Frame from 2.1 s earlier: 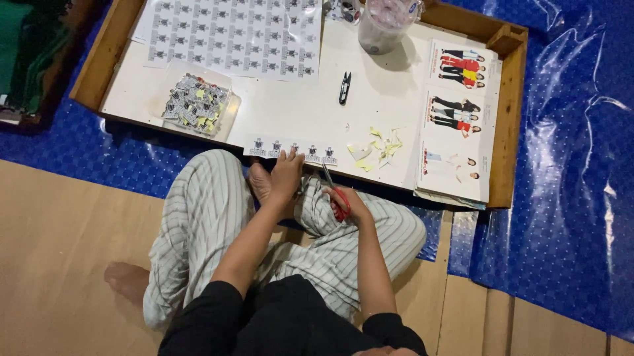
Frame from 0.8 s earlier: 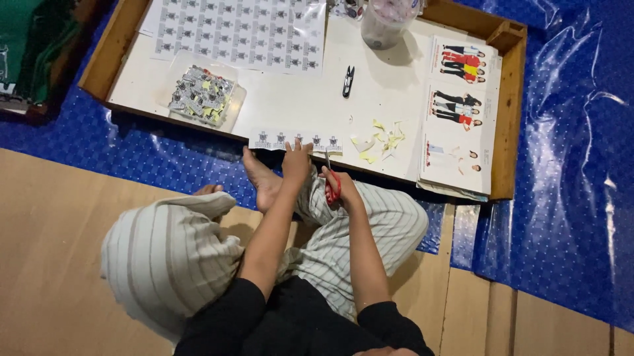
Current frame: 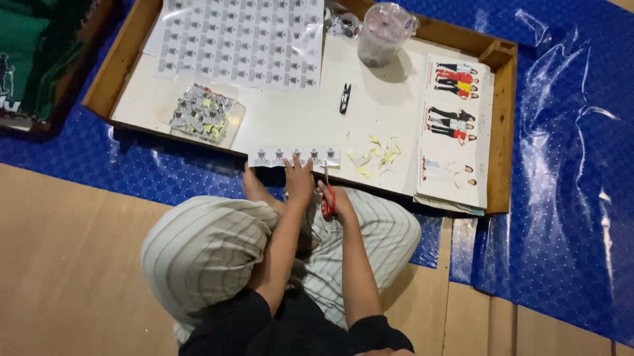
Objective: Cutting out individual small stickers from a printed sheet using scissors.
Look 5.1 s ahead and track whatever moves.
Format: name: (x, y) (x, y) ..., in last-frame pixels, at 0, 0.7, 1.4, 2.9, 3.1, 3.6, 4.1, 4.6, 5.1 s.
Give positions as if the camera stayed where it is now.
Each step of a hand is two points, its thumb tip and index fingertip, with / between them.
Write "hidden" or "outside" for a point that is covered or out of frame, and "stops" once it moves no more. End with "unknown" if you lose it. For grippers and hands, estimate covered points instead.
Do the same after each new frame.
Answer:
red-handled scissors: (328, 193) (323, 195) (325, 197) (323, 191) (323, 186) (322, 181) (322, 181) (328, 186) (314, 194)
left hand: (310, 175)/(309, 159) (310, 184)/(319, 163) (305, 181)/(319, 164) (305, 177)/(318, 162) (303, 179)/(317, 162) (298, 181)/(315, 163) (298, 182)/(316, 163) (282, 165)/(290, 154) (295, 166)/(293, 153)
right hand: (320, 181)/(318, 198) (315, 185)/(315, 198) (318, 187)/(318, 192) (314, 180)/(315, 188) (315, 175)/(315, 188) (314, 170)/(314, 187) (314, 170)/(313, 186) (321, 176)/(316, 182) (309, 184)/(308, 201)

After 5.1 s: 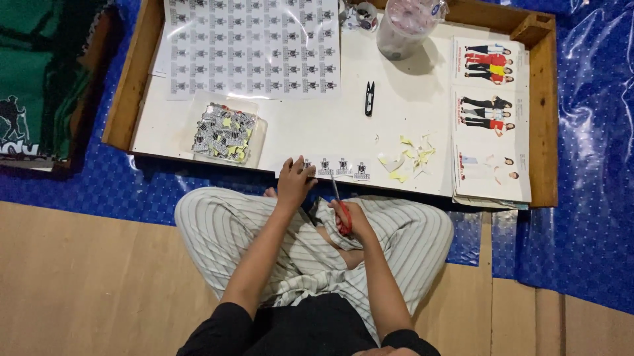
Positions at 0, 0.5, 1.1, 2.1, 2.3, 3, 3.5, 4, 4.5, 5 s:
red-handled scissors: (340, 209) (341, 210) (343, 214) (337, 204) (337, 203) (336, 199) (335, 191) (334, 186) (333, 186) (337, 195)
right hand: (333, 199)/(334, 216) (337, 200)/(330, 212) (337, 202)/(332, 217) (332, 192)/(327, 203) (331, 191)/(327, 203) (331, 185)/(326, 196) (328, 182)/(325, 193) (326, 174)/(321, 188) (326, 175)/(322, 189) (332, 186)/(326, 196)

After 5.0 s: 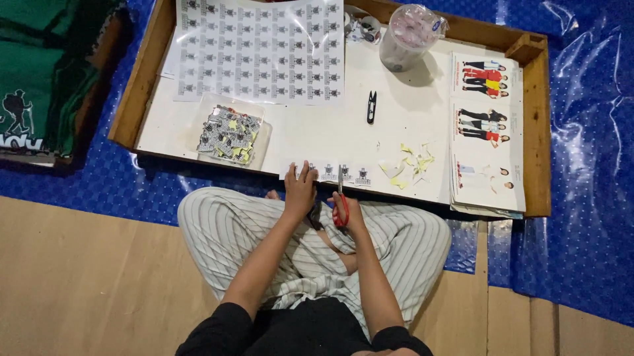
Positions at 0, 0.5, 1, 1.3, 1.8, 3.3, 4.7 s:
red-handled scissors: (340, 202) (329, 218) (333, 218) (334, 218) (335, 214) (333, 205) (335, 197)
left hand: (313, 187)/(316, 173) (315, 180)/(318, 173) (311, 178)/(313, 171) (314, 179)/(318, 174) (322, 181)/(325, 180) stops
right hand: (335, 193)/(329, 202) (322, 210)/(322, 224) (329, 208)/(323, 217) (330, 207)/(322, 216) (331, 202)/(323, 212) (329, 192)/(322, 206) (328, 186)/(326, 202)

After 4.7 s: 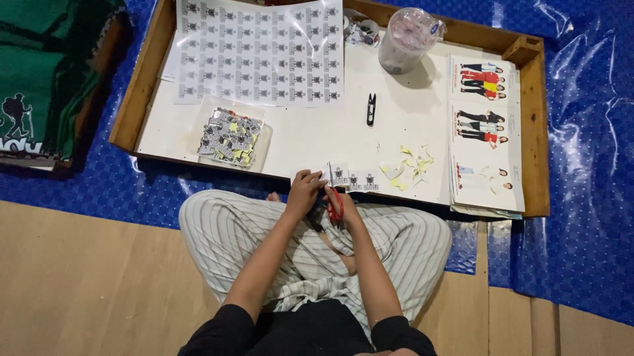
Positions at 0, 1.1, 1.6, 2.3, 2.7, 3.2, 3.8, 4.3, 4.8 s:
red-handled scissors: (334, 197) (337, 211) (333, 209) (332, 208) stops
printed sticker strip: (312, 175) (313, 170) (320, 168) stops
left hand: (319, 185)/(327, 182) (308, 181)/(310, 174) (314, 180)/(318, 175) stops
right hand: (327, 186)/(324, 202) (331, 196)/(328, 220) (327, 197)/(321, 214) (327, 195)/(321, 213) (328, 196)/(321, 211) (327, 195)/(319, 209) (327, 194)/(318, 209) (323, 197)/(317, 210) (322, 198)/(318, 211)

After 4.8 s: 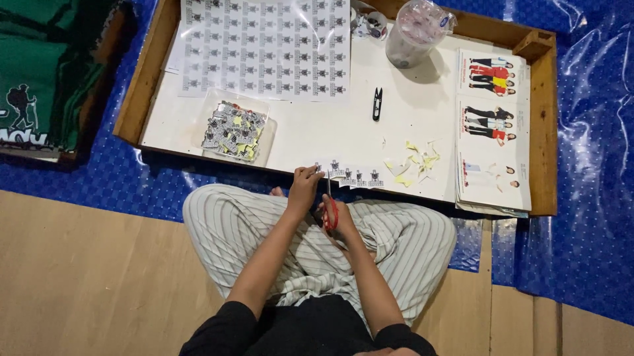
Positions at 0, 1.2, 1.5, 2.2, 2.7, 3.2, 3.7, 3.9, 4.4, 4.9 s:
red-handled scissors: (330, 206) (333, 192) (332, 189) (367, 208) (373, 199) (380, 199) (375, 201) (371, 200) (361, 202) (358, 207)
printed sticker strip: (324, 169) (318, 170) (318, 168) (297, 156) stops
small printed sticker: (375, 178) (375, 178) (375, 178) (375, 178) (375, 178) (375, 178) (368, 187) (358, 197) (353, 199) (348, 206)
small printed sticker: (348, 177) (348, 177) (348, 177) (345, 176) (322, 163) (314, 154) stops
small printed sticker: hidden (337, 170) (337, 170) (332, 173) (301, 162) stops
left hand: (318, 177)/(324, 174) (318, 178)/(325, 176) (316, 178)/(325, 175) (336, 197)/(344, 180) (334, 188)/(329, 166) (332, 185)/(322, 166) (352, 194)/(358, 188) (336, 195)/(341, 195) (335, 196)/(343, 193) (339, 203)/(336, 192)
right hand: (325, 196)/(320, 208) (327, 179)/(324, 196) (327, 177)/(324, 193) (363, 200)/(353, 210) (375, 188)/(361, 192) (386, 186)/(369, 188) (379, 189)/(368, 191) (363, 192)/(361, 197) (346, 203)/(354, 191) (343, 210)/(350, 192)

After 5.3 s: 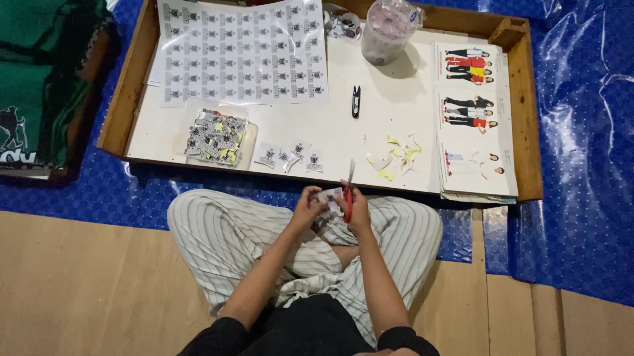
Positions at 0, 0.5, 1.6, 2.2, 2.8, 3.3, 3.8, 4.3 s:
red-handled scissors: (349, 197) (344, 201) (329, 223) stops
small printed sticker: (330, 197) (325, 200) (311, 183) stops
left hand: (328, 204)/(321, 190) (323, 201)/(320, 198) (316, 186)/(307, 176) (319, 186)/(309, 177) (322, 190)/(312, 179) stops
right hand: (333, 198)/(342, 181) (327, 204)/(335, 185) (319, 216)/(320, 227) (319, 218)/(324, 228) (322, 214)/(322, 225) (322, 211)/(325, 223) stops

